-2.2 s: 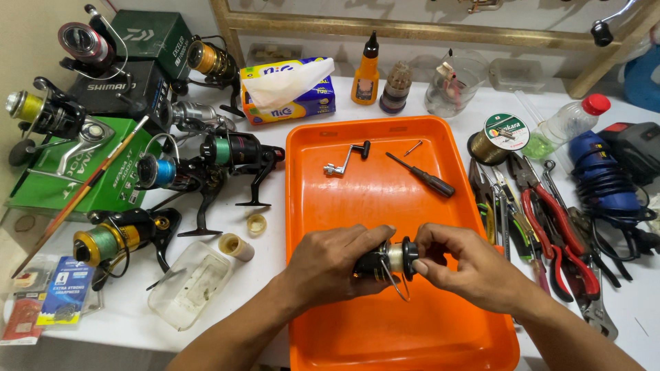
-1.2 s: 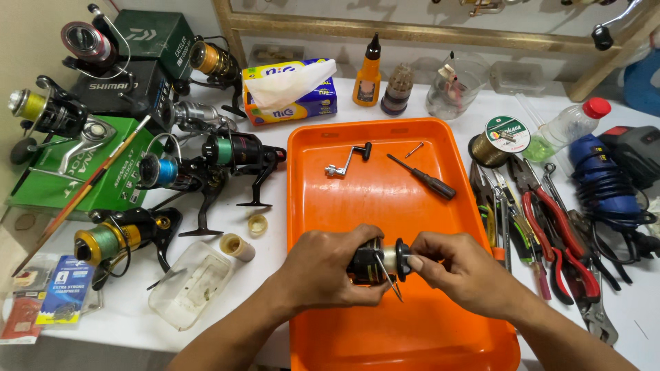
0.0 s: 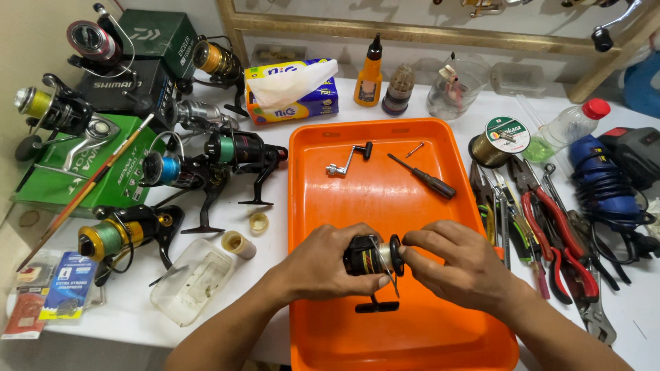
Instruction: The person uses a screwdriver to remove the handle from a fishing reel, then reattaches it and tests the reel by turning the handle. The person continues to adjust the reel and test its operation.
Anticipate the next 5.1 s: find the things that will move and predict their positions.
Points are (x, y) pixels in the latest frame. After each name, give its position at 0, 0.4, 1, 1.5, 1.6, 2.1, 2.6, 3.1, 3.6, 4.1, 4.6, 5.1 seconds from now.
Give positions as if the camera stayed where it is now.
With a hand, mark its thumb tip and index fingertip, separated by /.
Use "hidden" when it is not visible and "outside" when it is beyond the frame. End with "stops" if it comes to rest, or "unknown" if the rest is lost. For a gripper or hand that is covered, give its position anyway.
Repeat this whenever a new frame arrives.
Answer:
black and gold spinning reel with pale line: (369, 259) (370, 242) (373, 240) (402, 239) (401, 239) (372, 222) (372, 217) (371, 217) (373, 219) stops
orange plastic tray: (391, 244) (391, 244) (391, 256) (419, 255) (421, 255) (395, 253) stops
left hand: (383, 281)/(378, 251) (382, 264)/(376, 231) (390, 258)/(379, 232) (419, 256)/(406, 231) (419, 255)/(406, 231) (386, 243)/(379, 206) (386, 233)/(382, 202) (383, 225)/(381, 210) (384, 232)/(381, 213) stops
right hand: (409, 263)/(405, 252) (413, 234)/(409, 208) (433, 252)/(433, 225) (462, 248)/(465, 223) (462, 245)/(465, 220) (423, 215)/(416, 208) (402, 218)/(405, 214) (411, 209)/(405, 203) (403, 226)/(397, 206) (414, 212)/(408, 209) (405, 229)/(399, 212) (405, 216)/(406, 223)

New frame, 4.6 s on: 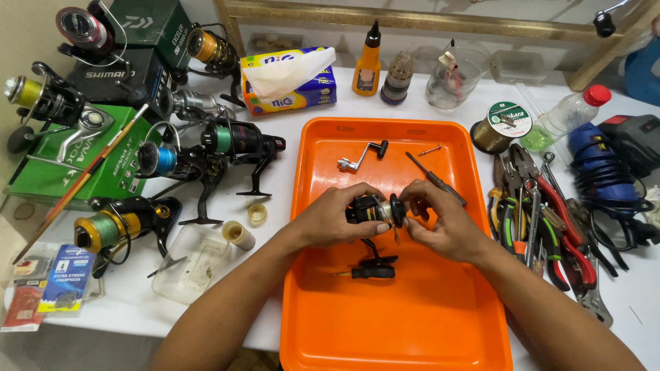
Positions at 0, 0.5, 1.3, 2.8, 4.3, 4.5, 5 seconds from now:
right hand: (405, 219)/(398, 202) (404, 206)/(406, 213) (410, 200)/(408, 201) (415, 208)/(408, 212) (413, 212)/(406, 218) (411, 205)/(409, 205) (413, 209)/(406, 213)

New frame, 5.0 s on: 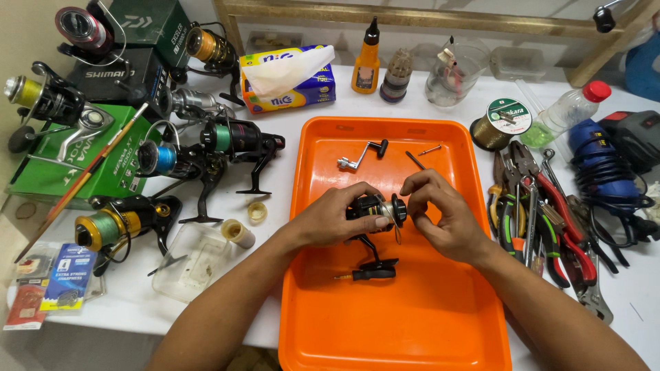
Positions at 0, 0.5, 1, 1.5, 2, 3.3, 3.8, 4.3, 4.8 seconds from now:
left hand: (384, 220)/(381, 203) (383, 218)/(379, 202) (383, 212)/(380, 203) (384, 212)/(381, 203) (381, 204)/(378, 207) (379, 205)/(377, 213) stops
right hand: (412, 206)/(405, 210) (404, 211)/(395, 203) (405, 214)/(400, 194) (404, 204)/(404, 202) (411, 205)/(404, 210) (405, 211)/(395, 202) (404, 212)/(401, 204) (406, 208)/(404, 210) (404, 215)/(405, 212)

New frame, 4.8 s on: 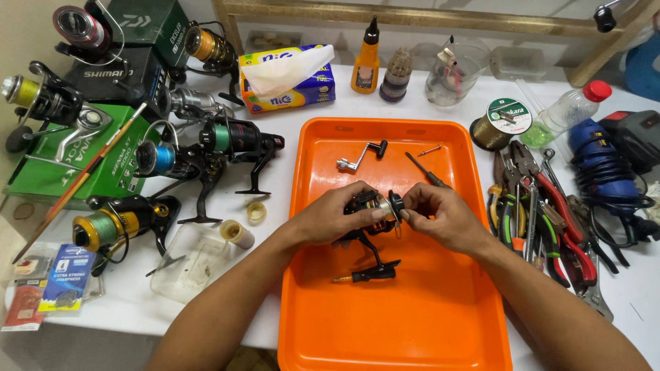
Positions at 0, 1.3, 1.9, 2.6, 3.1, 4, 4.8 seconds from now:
black and gold spinning reel with pale line: (368, 214) (369, 210) (369, 211) (369, 212) (363, 209) (358, 204) (366, 222)
left hand: (381, 210)/(377, 202) (379, 218)/(375, 203) (380, 219)/(377, 203) (380, 221)/(379, 203) (375, 196)/(377, 203) (361, 178)/(375, 196) (384, 215)/(382, 217)
right hand: (403, 215)/(404, 213) (402, 208)/(399, 197) (404, 208)/(403, 205) (407, 207)/(403, 212) (414, 201)/(414, 184) (402, 212)/(400, 204) (405, 198)/(399, 204)

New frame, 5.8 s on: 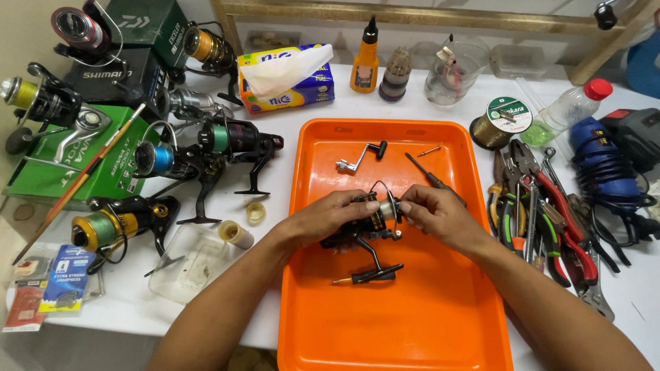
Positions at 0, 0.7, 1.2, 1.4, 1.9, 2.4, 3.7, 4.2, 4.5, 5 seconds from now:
left hand: (379, 206)/(378, 217) (379, 217)/(375, 210) (376, 207)/(373, 211) (377, 212)/(377, 206) (377, 210)/(374, 203) (379, 222)/(378, 205) (377, 217)/(375, 201) (382, 222)/(379, 207) (382, 220)/(378, 207) (381, 236)/(372, 216)
right hand: (404, 206)/(403, 215) (403, 203)/(403, 215) (402, 214)/(400, 207) (411, 207)/(406, 198) (405, 212)/(399, 195) (405, 206)/(404, 213) (406, 200)/(405, 208) (407, 211)/(409, 216) (408, 209)/(403, 191) (399, 230)/(394, 204)

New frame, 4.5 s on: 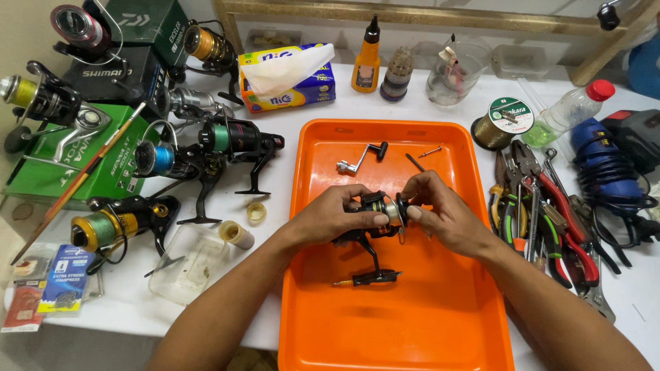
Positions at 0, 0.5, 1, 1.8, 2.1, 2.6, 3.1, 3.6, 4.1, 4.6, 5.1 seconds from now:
left hand: (384, 220)/(380, 207) (383, 236)/(374, 216) (386, 222)/(374, 225) (384, 237)/(370, 220) (380, 222)/(367, 217) (380, 229)/(369, 212) (381, 220)/(374, 213) (382, 223)/(376, 211) (382, 228)/(375, 212) (384, 227)/(375, 211) (382, 222)/(374, 209)
right hand: (409, 209)/(405, 192) (400, 231)/(395, 204) (402, 233)/(392, 213) (403, 220)/(398, 210) (399, 233)/(392, 200) (413, 208)/(406, 195) (418, 208)/(412, 199) (409, 213)/(397, 202) (409, 211)/(407, 210) (417, 196)/(415, 199) (411, 215)/(399, 200)

